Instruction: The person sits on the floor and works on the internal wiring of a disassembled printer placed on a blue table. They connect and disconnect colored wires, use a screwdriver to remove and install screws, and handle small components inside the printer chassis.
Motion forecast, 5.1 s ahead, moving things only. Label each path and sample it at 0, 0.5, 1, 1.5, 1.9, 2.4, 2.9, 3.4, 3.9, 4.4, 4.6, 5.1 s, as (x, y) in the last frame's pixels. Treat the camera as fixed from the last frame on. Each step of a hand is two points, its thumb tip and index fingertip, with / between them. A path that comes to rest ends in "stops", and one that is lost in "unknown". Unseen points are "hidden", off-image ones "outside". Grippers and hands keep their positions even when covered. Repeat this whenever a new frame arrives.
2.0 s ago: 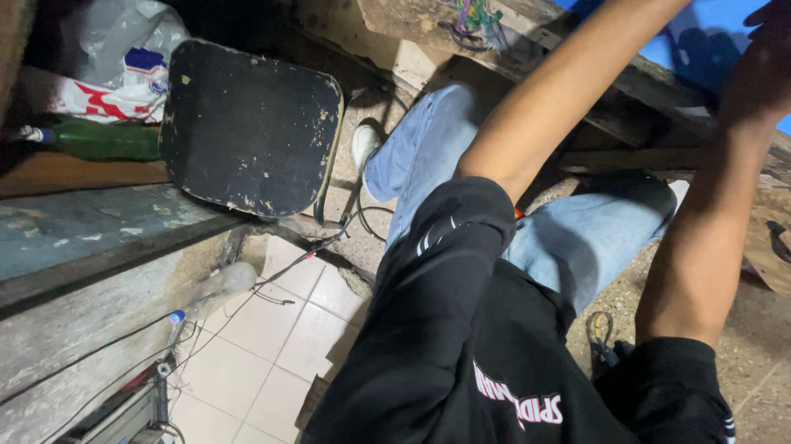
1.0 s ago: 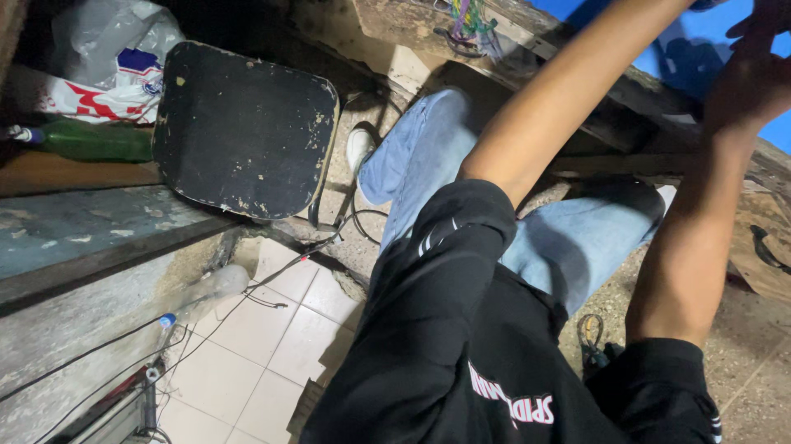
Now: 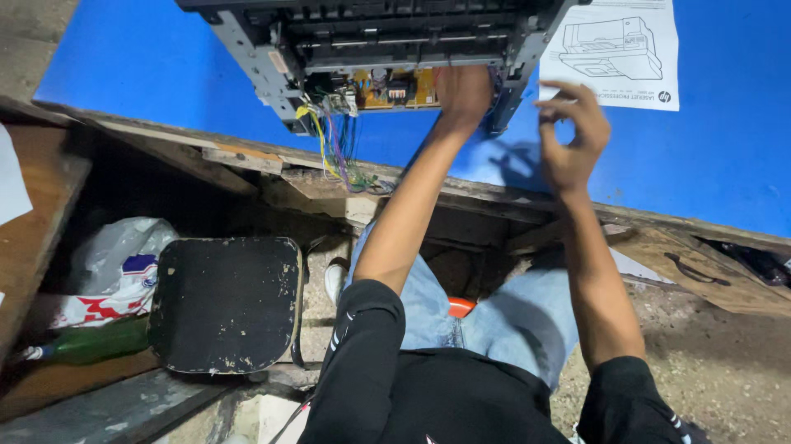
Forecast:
left hand: (480, 61)/(483, 50) (469, 77)/(475, 54) (476, 87)/(474, 64) (485, 80)/(479, 63) (490, 83)/(481, 64) (492, 75)/(476, 61) (488, 78)/(479, 61) (489, 84)/(487, 68) (503, 110)/(501, 75) (518, 144)/(506, 117) (465, 170)/(450, 136) (410, 126)/(390, 96)
right hand: (547, 116)/(540, 104) (536, 28)/(531, 23) (537, 34)/(536, 20) (534, 33)/(534, 20) (536, 35)/(536, 23) (535, 35)/(535, 23) (531, 41)/(530, 31) (536, 35)/(533, 31) unknown

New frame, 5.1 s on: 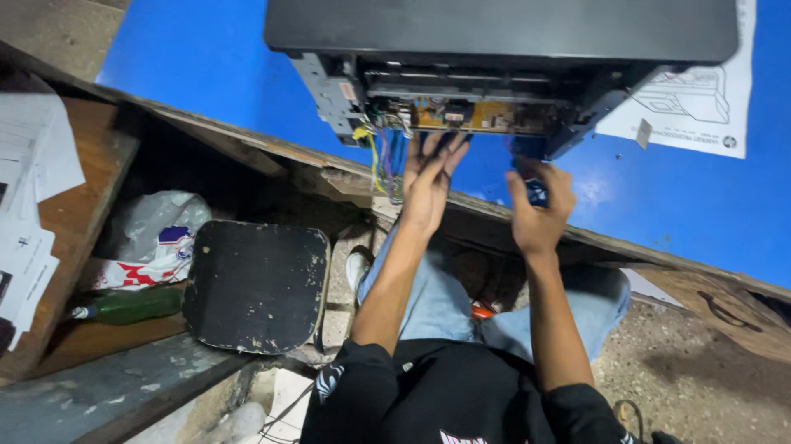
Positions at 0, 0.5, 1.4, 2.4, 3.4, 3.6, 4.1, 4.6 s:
left hand: (446, 153)/(428, 118) (444, 123)/(443, 109) (450, 118)/(455, 108) (498, 119)/(510, 111) (449, 148)/(411, 108) (453, 138)/(417, 106) (399, 166)/(356, 149) (384, 144)/(383, 133)
right hand: (508, 172)/(522, 157) (523, 166)/(528, 171) (554, 147)/(579, 133) (553, 118)/(570, 109) (570, 120)/(575, 116) (565, 117)/(573, 114) (493, 190)/(498, 169) (398, 127)/(402, 109)

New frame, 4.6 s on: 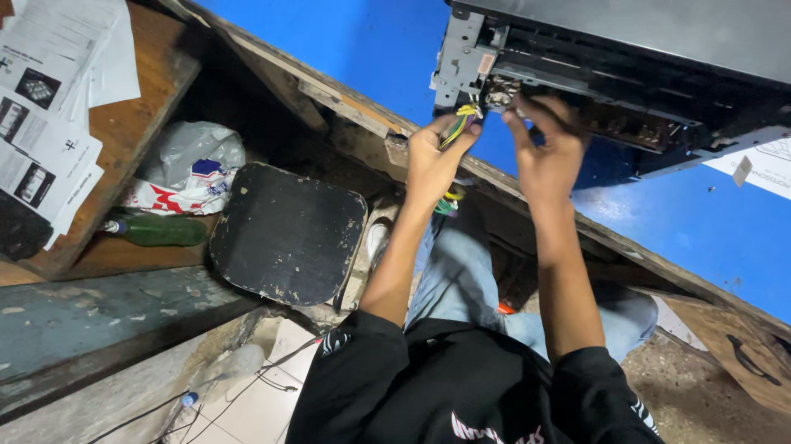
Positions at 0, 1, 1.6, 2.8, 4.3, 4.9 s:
multicolored wire bundle: (455, 154) (476, 177) stops
left hand: (478, 132)/(477, 120) (457, 121)/(458, 139) (454, 120)/(457, 139) (455, 123)/(456, 145) (458, 127)/(475, 116) (458, 125)/(476, 114)
right hand: (506, 117)/(517, 100) (510, 93)/(507, 98) (504, 94)/(500, 91) (508, 106)/(507, 101) (504, 99)/(502, 93) (504, 106)/(493, 90)

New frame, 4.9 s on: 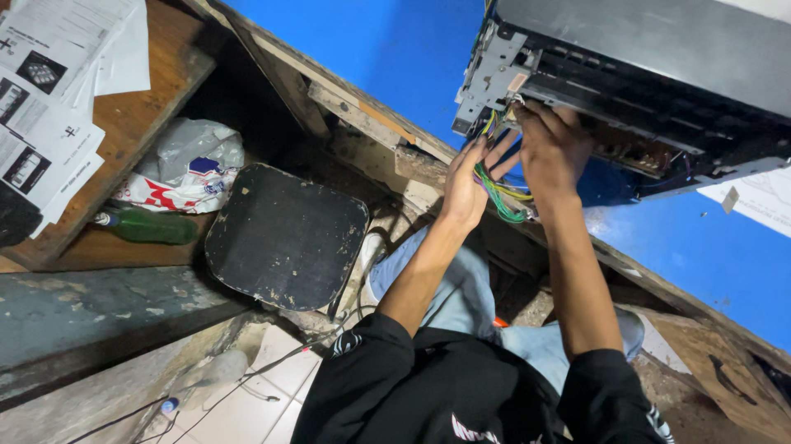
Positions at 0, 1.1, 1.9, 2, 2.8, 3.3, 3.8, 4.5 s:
disassembled black laser printer: (637, 80) (659, 86) (582, 48) (567, 45) (526, 47) (519, 43) (499, 78) (499, 78)
multicolored wire bundle: (498, 189) (518, 180) (476, 150) (466, 145) (475, 161) (456, 152) (452, 156) (448, 164)
wooden tool drawer: (727, 376) (727, 376) (727, 376) (727, 376) (767, 410) (716, 401) (692, 397) (692, 397)
long dark-handled screwdriver: hidden hidden hidden hidden hidden hidden (720, 401) outside
left hand: (481, 138)/(498, 128) (508, 152)/(499, 115) (428, 109)/(444, 90) (418, 93)/(441, 80) (484, 185)/(450, 144) (459, 169)/(429, 134) (457, 186)/(430, 158) (642, 422)/(656, 405)
right hand: (528, 122)/(519, 106) (640, 206)/(675, 194) (593, 240)/(604, 235) (578, 237)/(589, 231) (712, 360)/(762, 369) (674, 389)/(698, 390) (711, 406)/(719, 414) outside/(716, 433)

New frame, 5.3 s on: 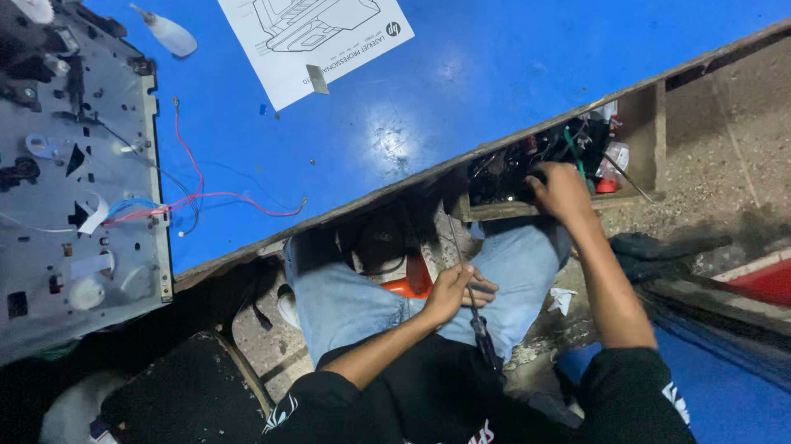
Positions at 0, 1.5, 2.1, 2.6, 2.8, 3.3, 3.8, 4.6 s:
wooden tool drawer: (559, 158) (559, 158) (559, 158) (555, 155) (565, 146) (598, 115) stops
long dark-handled screwdriver: (473, 302) (450, 282) (440, 279) (437, 268) (438, 267) (458, 252) (506, 212) (501, 203)
handful of small screws: hidden hidden (399, 102) (413, 95) stops
left hand: (466, 264)/(478, 278) (444, 257)/(460, 267) (434, 257)/(451, 267) (429, 250)/(448, 259) (431, 249)/(450, 257) (463, 240)/(484, 246) (399, 115)/(402, 103) (380, 84)/(378, 71)
right hand: (534, 171)/(536, 163) (592, 93)/(591, 112) (394, 109)/(380, 104) (566, 126)/(573, 132) (559, 125)/(576, 131) (515, 166)/(515, 156) (492, 256)/(491, 241) (489, 251)/(489, 236)

